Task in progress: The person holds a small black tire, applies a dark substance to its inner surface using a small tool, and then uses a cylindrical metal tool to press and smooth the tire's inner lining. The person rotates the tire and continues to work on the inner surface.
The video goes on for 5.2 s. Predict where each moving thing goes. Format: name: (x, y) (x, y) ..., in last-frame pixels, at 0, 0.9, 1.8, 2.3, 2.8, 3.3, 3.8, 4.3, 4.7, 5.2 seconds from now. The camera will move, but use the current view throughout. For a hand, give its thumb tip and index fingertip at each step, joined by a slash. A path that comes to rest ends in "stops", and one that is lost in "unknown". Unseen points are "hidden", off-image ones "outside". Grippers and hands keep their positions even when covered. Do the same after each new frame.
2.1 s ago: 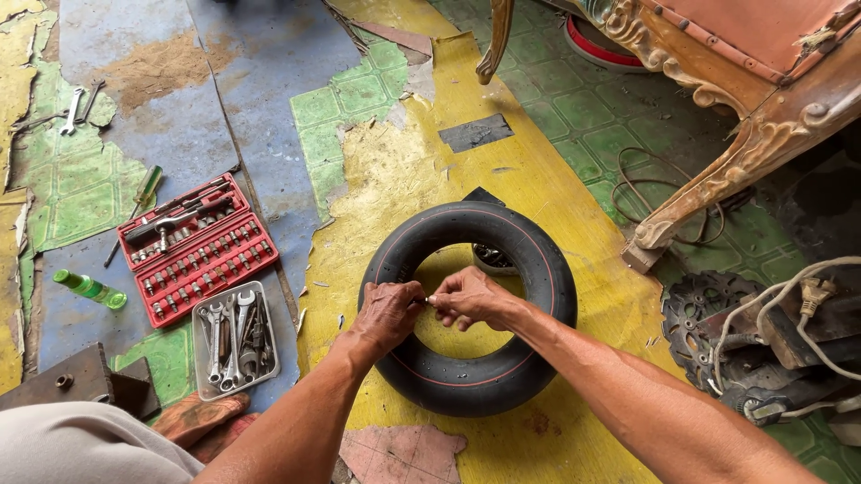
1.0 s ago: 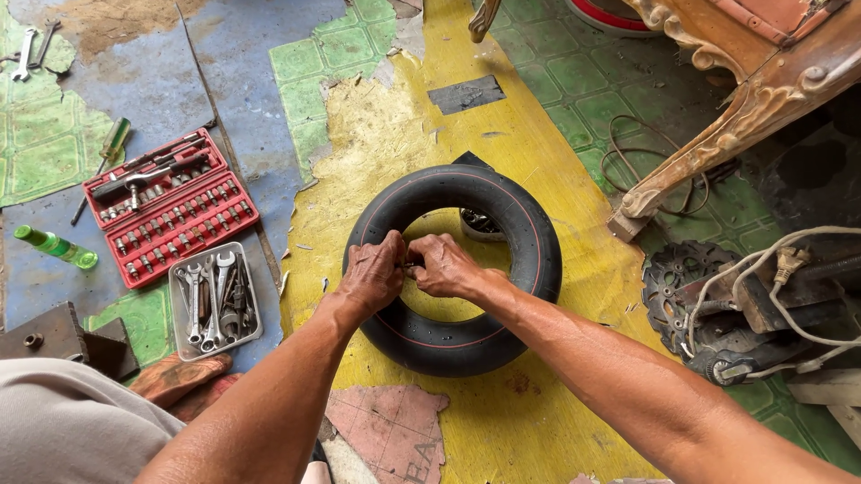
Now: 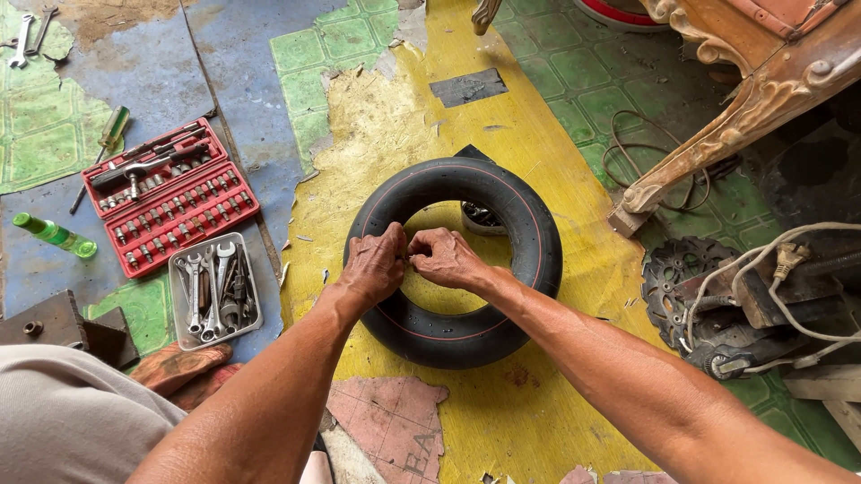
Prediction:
small metal valve tool: (409, 257) (412, 261) (412, 260) (412, 260) (410, 260) (410, 258) hidden hidden hidden (450, 254)
left hand: (395, 260)/(400, 247) (399, 260)/(407, 260) (399, 260)/(403, 247) (395, 261)/(401, 244) (394, 261)/(401, 244) (397, 262)/(402, 245) (399, 264)/(402, 251) (405, 265)/(408, 250) (400, 258)/(406, 242) (421, 241)/(412, 237)
right hand: (414, 259)/(414, 257) (414, 260)/(414, 262) (412, 262)/(415, 254) (414, 263)/(417, 257) (412, 262)/(416, 261) (419, 253)/(418, 257) (450, 241)/(452, 247) (437, 233)/(444, 242) (440, 243)/(443, 242) (470, 197)/(476, 191)

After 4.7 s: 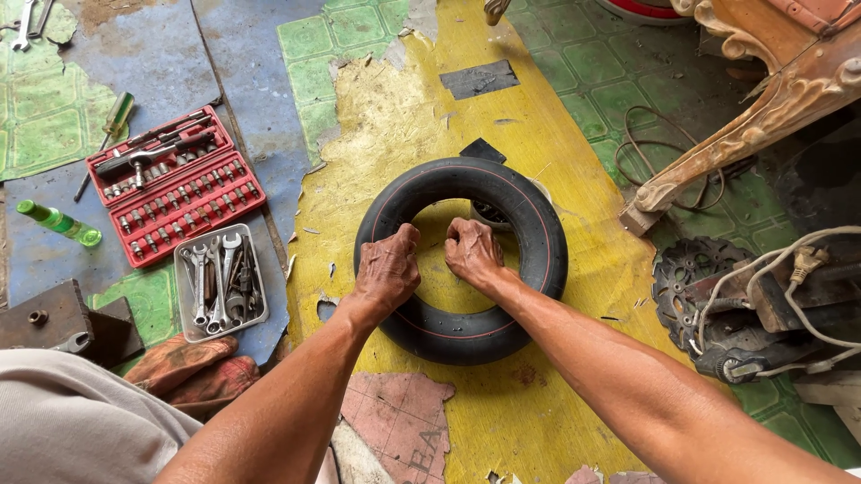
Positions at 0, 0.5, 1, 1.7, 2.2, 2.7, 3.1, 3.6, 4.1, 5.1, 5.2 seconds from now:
black rubber inner tube: (460, 261) (460, 262) (452, 258) (387, 158) (379, 151) (384, 141) (382, 126) (386, 124) (395, 134) (423, 146) (419, 143)
left hand: (407, 253)/(414, 237) (429, 236)/(420, 231) (486, 153)/(491, 193) (366, 42)/(362, 80) (355, 29)/(342, 71) (364, 41)/(359, 63) (335, 15)/(343, 41) (351, 11)/(356, 45) (366, 13)/(363, 59) (405, 37)/(400, 93) (395, 21)/(396, 83)
right hand: (448, 238)/(451, 238) (480, 192)/(486, 186) (530, 191)/(535, 198) (414, 106)/(400, 126) (411, 108)/(400, 110) (417, 114)/(405, 109) (406, 127)/(395, 106) (429, 88)/(395, 93) (450, 51)/(388, 68) (447, 40)/(451, 98) (451, 34)/(449, 95)

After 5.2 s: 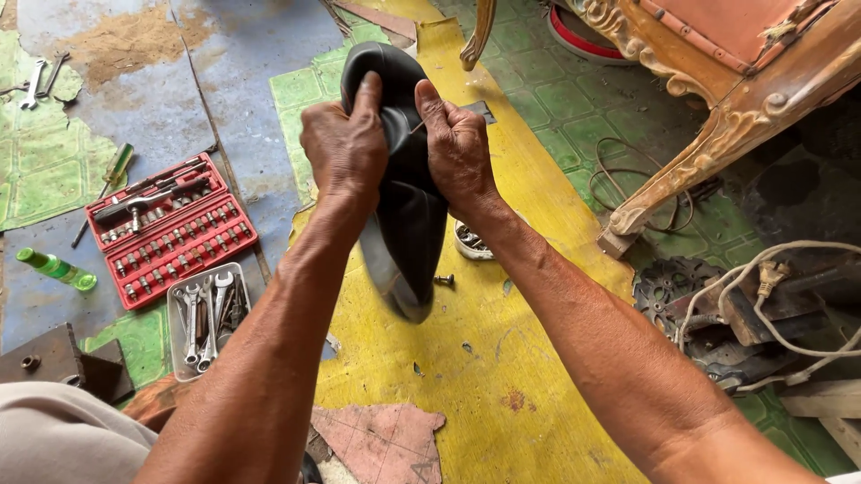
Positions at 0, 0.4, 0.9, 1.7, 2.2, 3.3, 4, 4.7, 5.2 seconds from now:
black rubber inner tube: (401, 181) (398, 189) (427, 182) (485, 180) (481, 171) (508, 125) outside hidden hidden
scooter fork with wheel, brake disc and cord: (728, 323) (728, 323) (728, 323) (739, 324) (718, 338) (662, 294) stops
left hand: (374, 76)/(377, 129) (365, 60)/(382, 108) (402, 70)/(396, 124) (481, 52)/(471, 106) (477, 44)/(470, 100) outside/(467, 53) outside unknown
right hand: (425, 86)/(426, 138) (437, 81)/(405, 116) (513, 62)/(513, 115) outside outside outside/(529, 28) outside unknown

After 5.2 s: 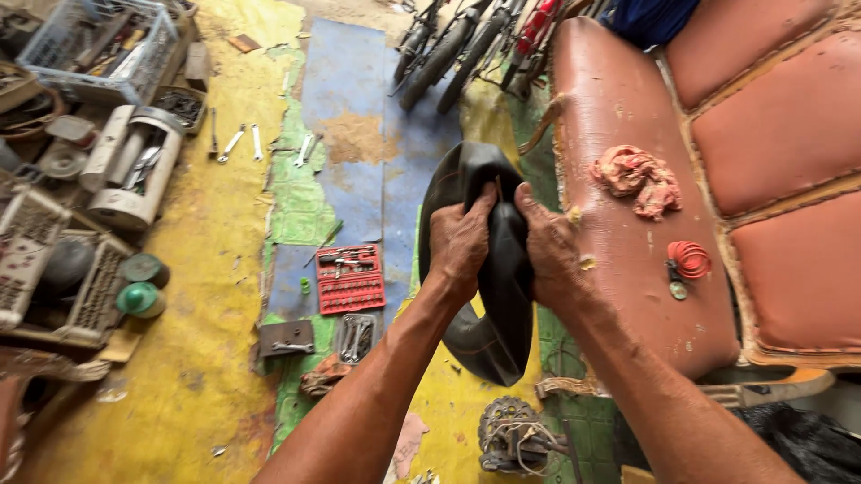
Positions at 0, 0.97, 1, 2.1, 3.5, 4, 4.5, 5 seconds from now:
black rubber inner tube: (494, 263) (372, 263) (365, 261) (79, 109) (161, 145) (166, 165) (162, 165) (170, 165)
left hand: (490, 187)/(503, 214) (339, 183)/(341, 227) (329, 179)/(333, 223) (27, 24)/(49, 85) (128, 123)/(143, 143) (140, 149)/(147, 169) (138, 151)/(144, 170) (148, 148)/(154, 169)
right hand: (527, 188)/(501, 203) (385, 173)/(374, 214) (376, 169)/(365, 211) (79, 28)/(83, 69) (160, 151)/(130, 132) (179, 171)/(149, 170) (174, 184)/(151, 180) (176, 193)/(157, 187)

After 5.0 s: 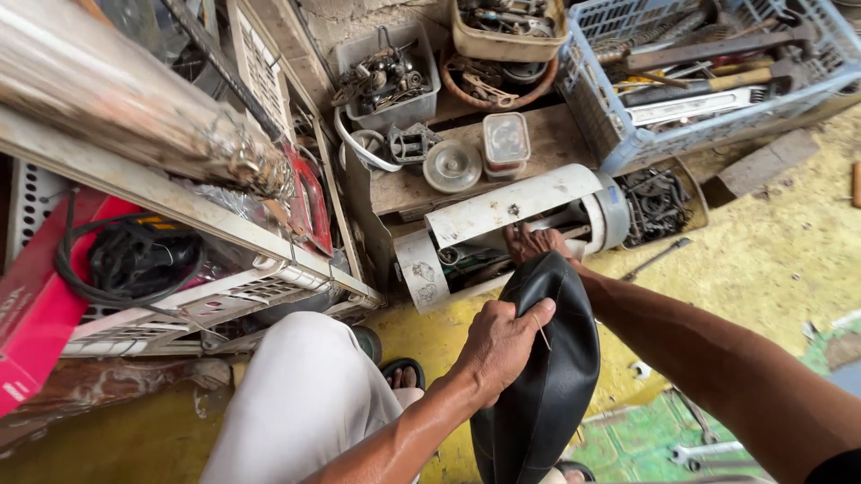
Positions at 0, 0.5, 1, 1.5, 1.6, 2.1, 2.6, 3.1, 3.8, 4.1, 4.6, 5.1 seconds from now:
black rubber inner tube: (541, 370) (670, 417) hidden hidden hidden hidden hidden hidden hidden hidden hidden hidden
left hand: (554, 304)/(516, 343) (685, 296)/(644, 353) unknown
right hand: (526, 284)/(522, 255) (646, 313)/(667, 296) unknown

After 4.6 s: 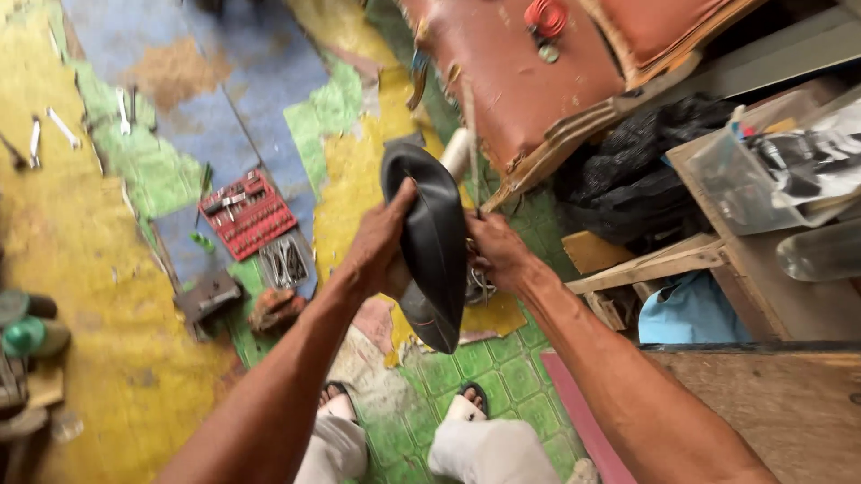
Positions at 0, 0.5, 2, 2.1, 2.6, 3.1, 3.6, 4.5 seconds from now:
black rubber inner tube: (428, 245) (403, 249) (368, 244) (370, 243) (381, 246) (365, 247) (356, 253) (340, 250)
gray-white pipe: (452, 161) (401, 240) (374, 241) (376, 240) (380, 239) (379, 247) (386, 243) (368, 240)
thin hacksaw blade: (474, 161) (445, 208) (387, 199) (391, 201) (414, 208) (414, 203) (417, 190) (391, 208)
left hand: (407, 185)/(427, 210) (384, 220)/(395, 239) (365, 228)/(374, 237) (368, 227)/(375, 237) (380, 231)/(383, 241) (369, 244)/(385, 254) (369, 243)/(408, 255) (358, 231)/(375, 231)
right hand: (456, 206)/(449, 222) (424, 239)/(417, 240) (392, 238)/(386, 223) (394, 239)/(385, 218) (402, 243)/(387, 227) (391, 244)/(381, 229) (392, 228)/(379, 210) (382, 217)/(375, 225)

